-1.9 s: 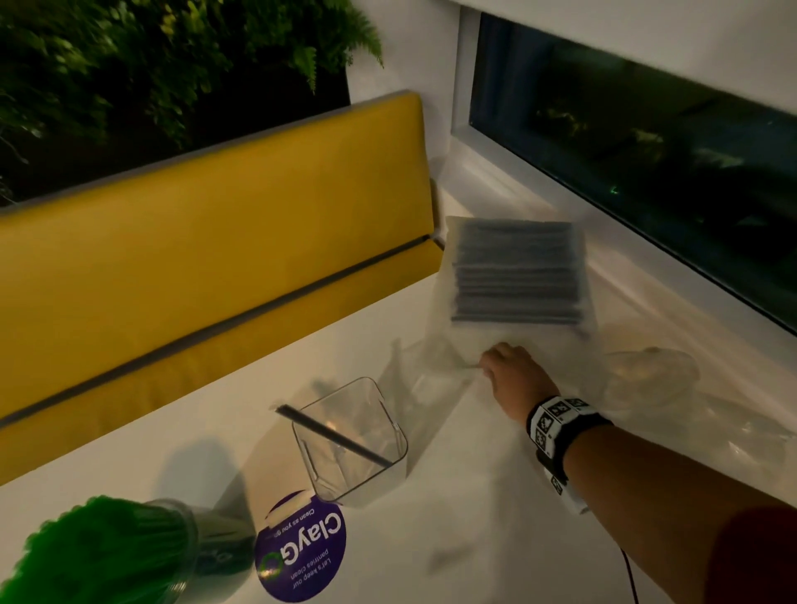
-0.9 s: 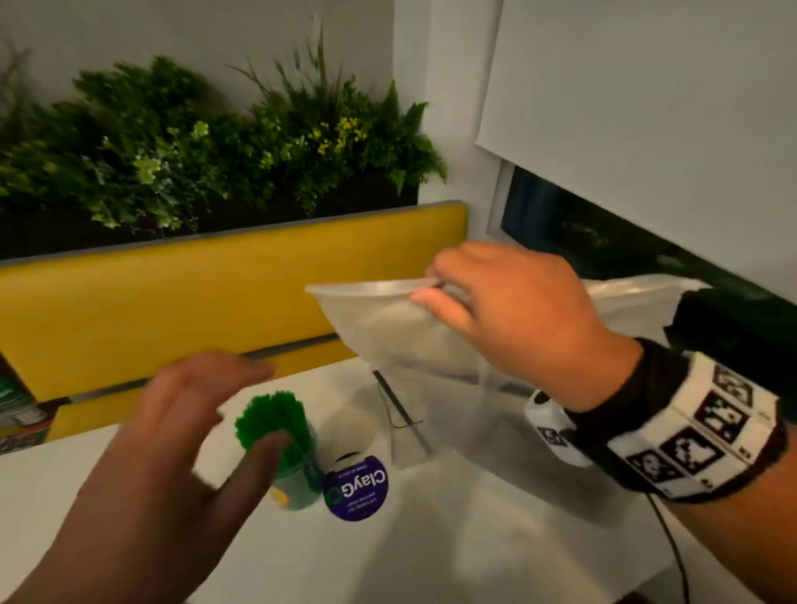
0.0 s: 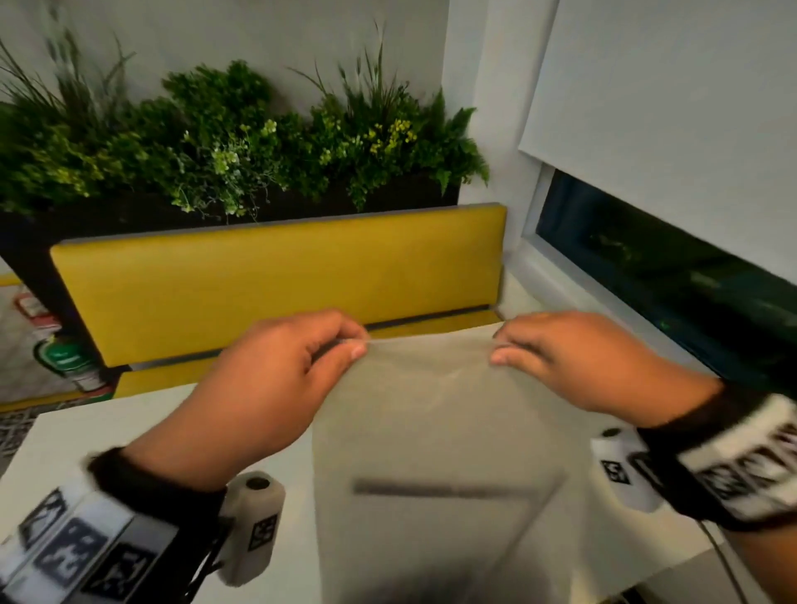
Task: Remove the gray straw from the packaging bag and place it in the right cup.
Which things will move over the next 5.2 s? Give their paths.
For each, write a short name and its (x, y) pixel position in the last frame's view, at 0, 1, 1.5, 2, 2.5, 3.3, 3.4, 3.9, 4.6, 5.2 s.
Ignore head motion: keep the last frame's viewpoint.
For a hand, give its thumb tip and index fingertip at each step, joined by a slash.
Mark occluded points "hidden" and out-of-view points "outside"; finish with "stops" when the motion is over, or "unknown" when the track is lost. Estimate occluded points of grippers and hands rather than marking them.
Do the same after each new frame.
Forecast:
translucent packaging bag: (448, 479) (413, 515) (413, 488) (412, 486) (405, 458) (439, 467) (444, 482) (436, 478) (449, 530) (435, 533)
left hand: (369, 339)/(372, 348) (476, 388)/(464, 378) (428, 375)/(422, 383) (343, 403)/(339, 412) (399, 444)/(387, 440) (413, 418)/(396, 404) (451, 431)/(418, 405) (403, 422)/(406, 430) (434, 489)/(443, 476) (412, 571)/(436, 543)
right hand: (487, 358)/(493, 360) (473, 392)/(469, 363) (500, 386)/(498, 373) (454, 411)/(441, 384) (422, 426)/(416, 429) (475, 410)/(463, 398) (458, 397)/(443, 400) (480, 431)/(466, 426) (452, 454)/(445, 452) (422, 457)/(420, 439)

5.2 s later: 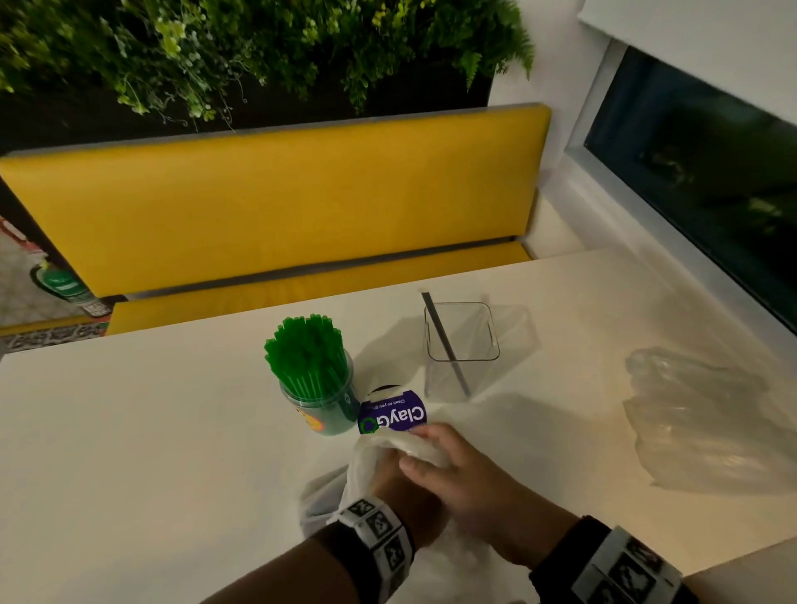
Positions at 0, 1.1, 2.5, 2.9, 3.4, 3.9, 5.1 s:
translucent packaging bag: (417, 536) (459, 521) (427, 507) (442, 514) (459, 535) (444, 515) (446, 495)
bunch of wrapped gray straws: hidden (482, 475) (472, 333) (472, 333) (472, 333) (472, 333) hidden
bunch of wrapped gray straws: hidden hidden hidden (461, 481) (472, 478) (472, 230) (479, 324)
left hand: (391, 566)/(424, 527) (474, 498)/(482, 480) (484, 315)/(495, 269) (471, 484)/(469, 479) (474, 486)/(468, 481) (515, 199)/(506, 166) (484, 315)/(495, 270)
right hand: (403, 456)/(404, 426) (492, 424)/(489, 428) (485, 446)/(476, 450) (470, 475)/(447, 454) (499, 457)/(474, 455) (514, 449)/(491, 452) (511, 453)/(491, 455)

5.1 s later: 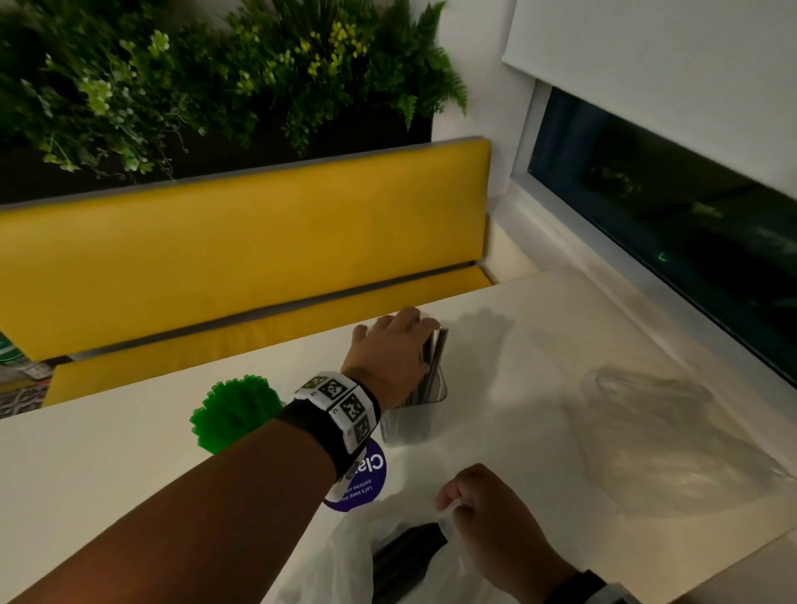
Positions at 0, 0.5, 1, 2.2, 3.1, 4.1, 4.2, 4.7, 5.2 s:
translucent packaging bag: (398, 560) (438, 595) outside (386, 530) (377, 540) outside outside (391, 594) (410, 568)
bunch of wrapped gray straws: hidden hidden (427, 557) (404, 358) hidden hidden hidden hidden hidden
bunch of wrapped gray straws: hidden hidden hidden hidden hidden (408, 561) (414, 558) (413, 532) (362, 409)
left hand: (428, 358)/(435, 312) (439, 536)/(445, 534) (445, 549)/(418, 551) (428, 374)/(385, 299) (429, 348)/(433, 311) (417, 548)/(414, 549) (422, 543)/(418, 552) (422, 523)/(419, 532) (379, 364)/(378, 364)
right hand: (464, 503)/(443, 509) (449, 507)/(426, 506) (436, 531)/(418, 552) (445, 476)/(425, 406) (444, 449)/(426, 385) (410, 526)/(395, 531) (425, 513)/(410, 515) (421, 508)/(411, 491) (470, 480)/(443, 419)

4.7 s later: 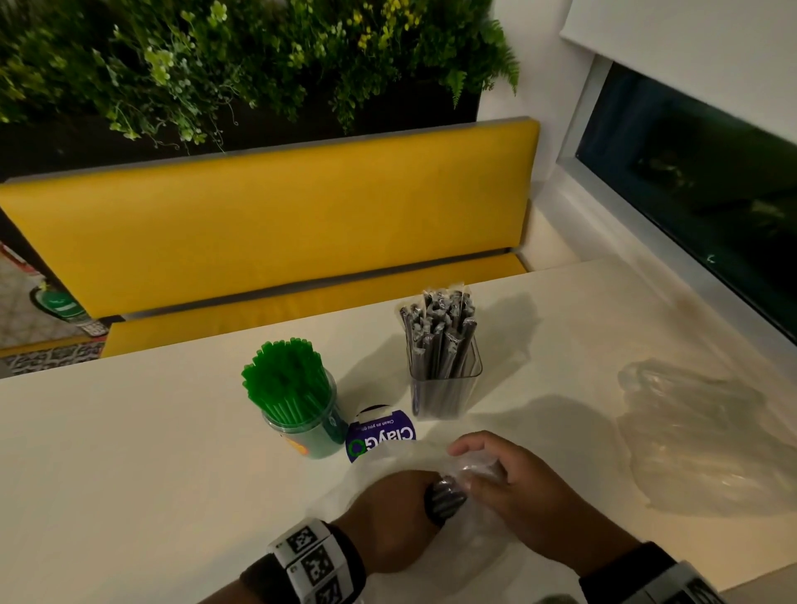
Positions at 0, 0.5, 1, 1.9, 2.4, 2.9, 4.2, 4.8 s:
translucent packaging bag: (436, 542) (446, 528) (431, 504) (421, 499) (457, 561) (434, 551) (467, 478) (467, 478)
bunch of wrapped gray straws: (445, 499) (412, 370) (433, 299) hidden hidden hidden hidden hidden
bunch of wrapped gray straws: hidden hidden hidden hidden hidden hidden (411, 268) (443, 324)
left hand: (455, 492)/(450, 500) (430, 329)/(430, 328) (453, 260)/(443, 259) (491, 333)/(495, 300) (471, 463)/(468, 488) (416, 528)/(416, 515) (449, 237)/(453, 249) (470, 327)/(439, 297)
right hand: (457, 475)/(447, 458) (502, 456)/(479, 395) (497, 440)/(475, 380) (486, 439)/(474, 372) (478, 443)/(473, 375) (479, 514)/(470, 513) (512, 401)/(511, 372) (473, 373)/(471, 383)

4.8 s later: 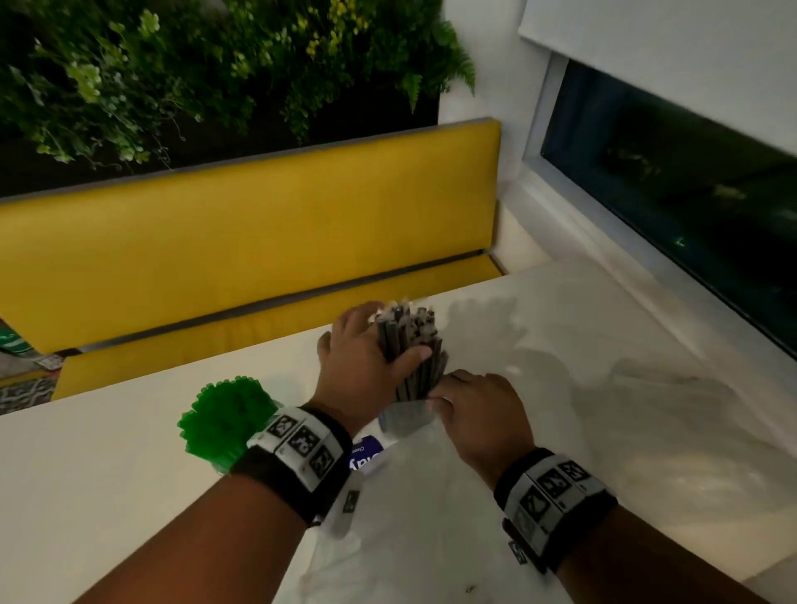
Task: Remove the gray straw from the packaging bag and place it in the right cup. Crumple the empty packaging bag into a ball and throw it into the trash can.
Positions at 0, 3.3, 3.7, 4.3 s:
translucent packaging bag: (417, 529) hidden (575, 598) (490, 471)
crumpled clear plastic bag: (691, 442) hidden outside (522, 482)

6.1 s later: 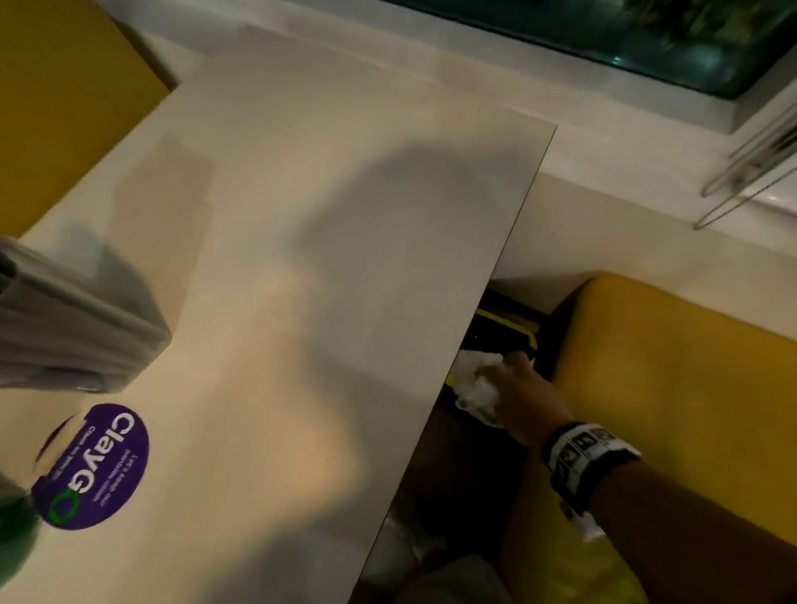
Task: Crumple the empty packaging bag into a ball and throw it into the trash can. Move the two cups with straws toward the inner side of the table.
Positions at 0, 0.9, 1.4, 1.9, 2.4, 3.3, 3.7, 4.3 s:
clear square cup: (81, 336) (81, 336) (81, 336) (81, 336) (81, 336) (63, 303) outside outside
round cup of green straws: (12, 529) (12, 529) (12, 529) (12, 529) (12, 529) (95, 424) outside (7, 373)

